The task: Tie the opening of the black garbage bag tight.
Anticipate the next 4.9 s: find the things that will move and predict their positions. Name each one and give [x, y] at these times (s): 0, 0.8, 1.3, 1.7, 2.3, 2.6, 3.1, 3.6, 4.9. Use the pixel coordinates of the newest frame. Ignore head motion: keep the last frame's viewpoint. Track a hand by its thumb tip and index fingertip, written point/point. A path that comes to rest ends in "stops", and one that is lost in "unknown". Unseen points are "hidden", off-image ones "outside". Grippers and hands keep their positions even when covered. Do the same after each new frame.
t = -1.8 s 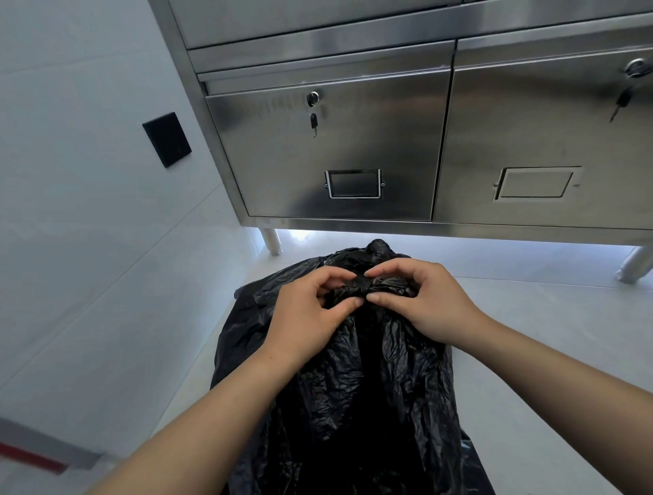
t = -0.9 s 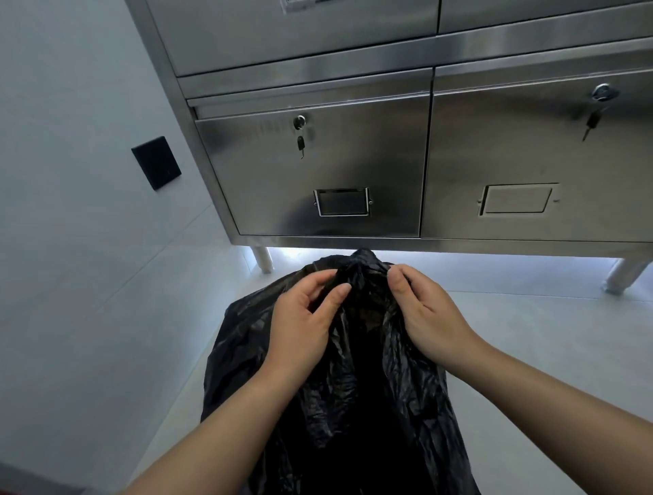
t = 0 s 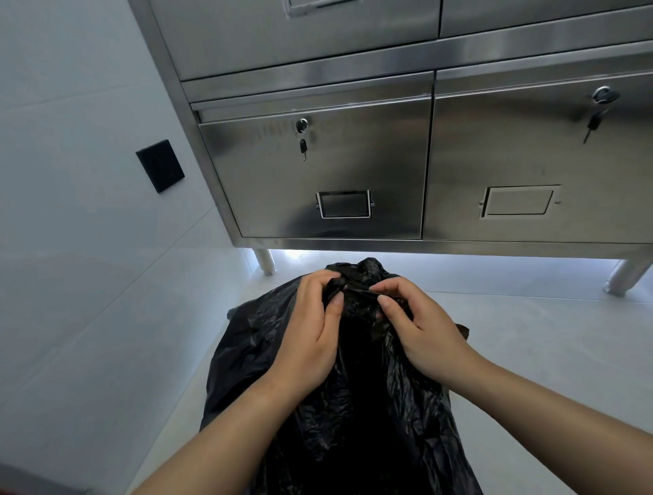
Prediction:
black garbage bag: [341, 390] [341, 399] [349, 402] [407, 403] [395, 401] [380, 401] [373, 401] stops
left hand: [340, 291]/[350, 282] [365, 310]/[380, 300] [390, 311]/[399, 300] [472, 327]/[468, 308] [432, 319]/[441, 307] [416, 311]/[421, 305] [411, 306]/[414, 301] [423, 323]/[426, 320] [404, 313]/[412, 313]
right hand: [376, 297]/[367, 294] [377, 292]/[378, 307] [391, 283]/[396, 298] [467, 294]/[472, 308] [444, 307]/[437, 310] [433, 342]/[426, 298] [428, 327]/[426, 325] [426, 336]/[415, 303] [421, 309]/[421, 306]

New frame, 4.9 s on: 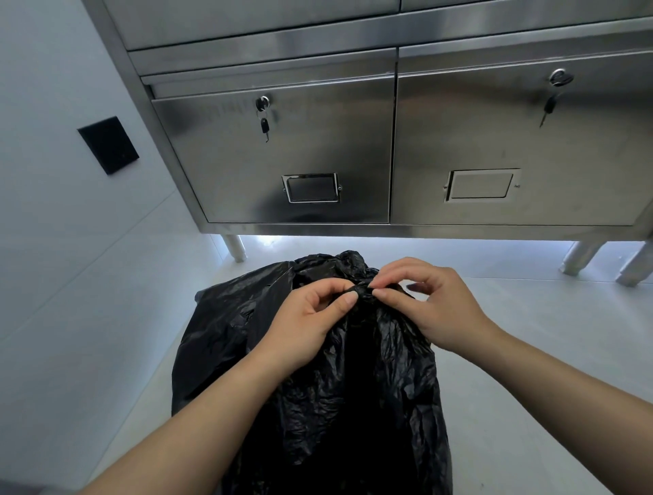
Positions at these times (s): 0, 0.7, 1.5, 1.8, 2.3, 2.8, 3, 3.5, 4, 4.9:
black garbage bag: [318, 384] [313, 389] [303, 387] [304, 383] [306, 389] stops
left hand: [355, 295]/[364, 295] [355, 324]/[361, 310] [296, 297]/[309, 290] [296, 279]/[301, 298] [356, 312]/[366, 283] [351, 306]/[348, 310] [348, 307]/[345, 311] [342, 318]/[334, 322] [330, 316]/[339, 310] [322, 316]/[324, 317]
right hand: [371, 292]/[370, 289] [368, 310]/[369, 311] [379, 290]/[382, 298] [366, 285]/[372, 295] [367, 290]/[368, 301] [347, 316]/[364, 309] [346, 314]/[365, 313] [351, 321]/[363, 317] [364, 319]/[373, 323] [364, 310]/[374, 312]

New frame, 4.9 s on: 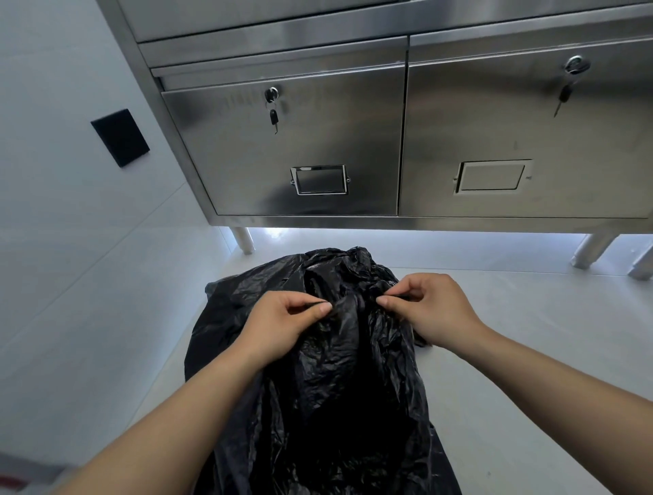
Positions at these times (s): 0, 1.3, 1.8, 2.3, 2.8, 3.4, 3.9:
black garbage bag: [318, 380] [299, 368] [301, 372] [307, 384] [303, 373] [307, 380] [299, 379]
left hand: [332, 306]/[335, 307] [288, 253]/[289, 257] [298, 255]/[311, 273] [298, 294]/[305, 312] [227, 208]/[240, 214] [285, 272]/[292, 290] [242, 284]/[249, 299]
right hand: [374, 301]/[384, 302] [362, 234]/[363, 246] [358, 253]/[347, 259] [369, 264]/[364, 276] [388, 232]/[378, 245] [395, 260]/[393, 255] [428, 262]/[434, 261]

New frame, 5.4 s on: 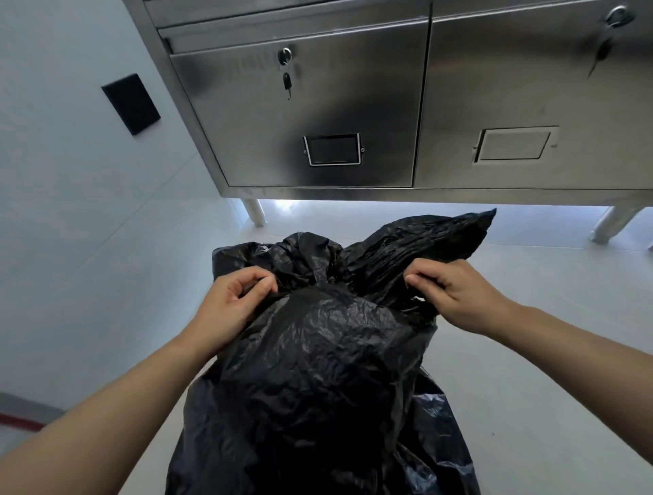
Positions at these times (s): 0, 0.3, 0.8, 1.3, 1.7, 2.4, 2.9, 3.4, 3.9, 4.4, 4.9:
black garbage bag: [321, 362] [318, 361] [330, 377] [317, 389] [310, 378] [307, 374] [304, 362] [305, 356] [310, 366] [315, 362] [300, 281]
left hand: [274, 278]/[279, 293] [279, 242]/[292, 259] [336, 321]/[348, 298] [339, 395]/[333, 354] [309, 373]/[319, 336] [306, 320]/[317, 298] [312, 347]/[306, 287] [320, 325]/[312, 283] [314, 335]/[304, 299] [316, 337]/[318, 306] [245, 259]/[266, 238]
right hand: [406, 274]/[409, 287] [400, 231]/[382, 245] [378, 316]/[378, 315] [364, 339]/[358, 332] [352, 331]/[338, 311] [307, 342]/[310, 296] [314, 314]/[300, 290] [312, 304]/[295, 279] [304, 317]/[298, 311] [332, 317]/[322, 306] [339, 248]/[325, 234]

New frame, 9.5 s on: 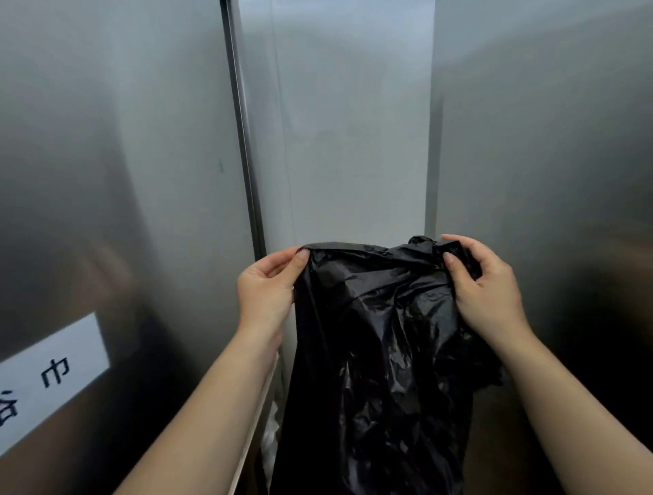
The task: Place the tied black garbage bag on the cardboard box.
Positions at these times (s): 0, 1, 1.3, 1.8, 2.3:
black garbage bag: [383, 362] [364, 363] [361, 379] [369, 416] [381, 452]
left hand: [307, 253]/[306, 250] [306, 317]/[306, 311] [326, 330]/[328, 320] [339, 406]/[326, 392] [352, 412]/[334, 387]
right hand: [446, 255]/[439, 240] [381, 300]/[378, 291] [371, 324]/[367, 316] [361, 385]/[361, 372] [374, 390]/[381, 366]

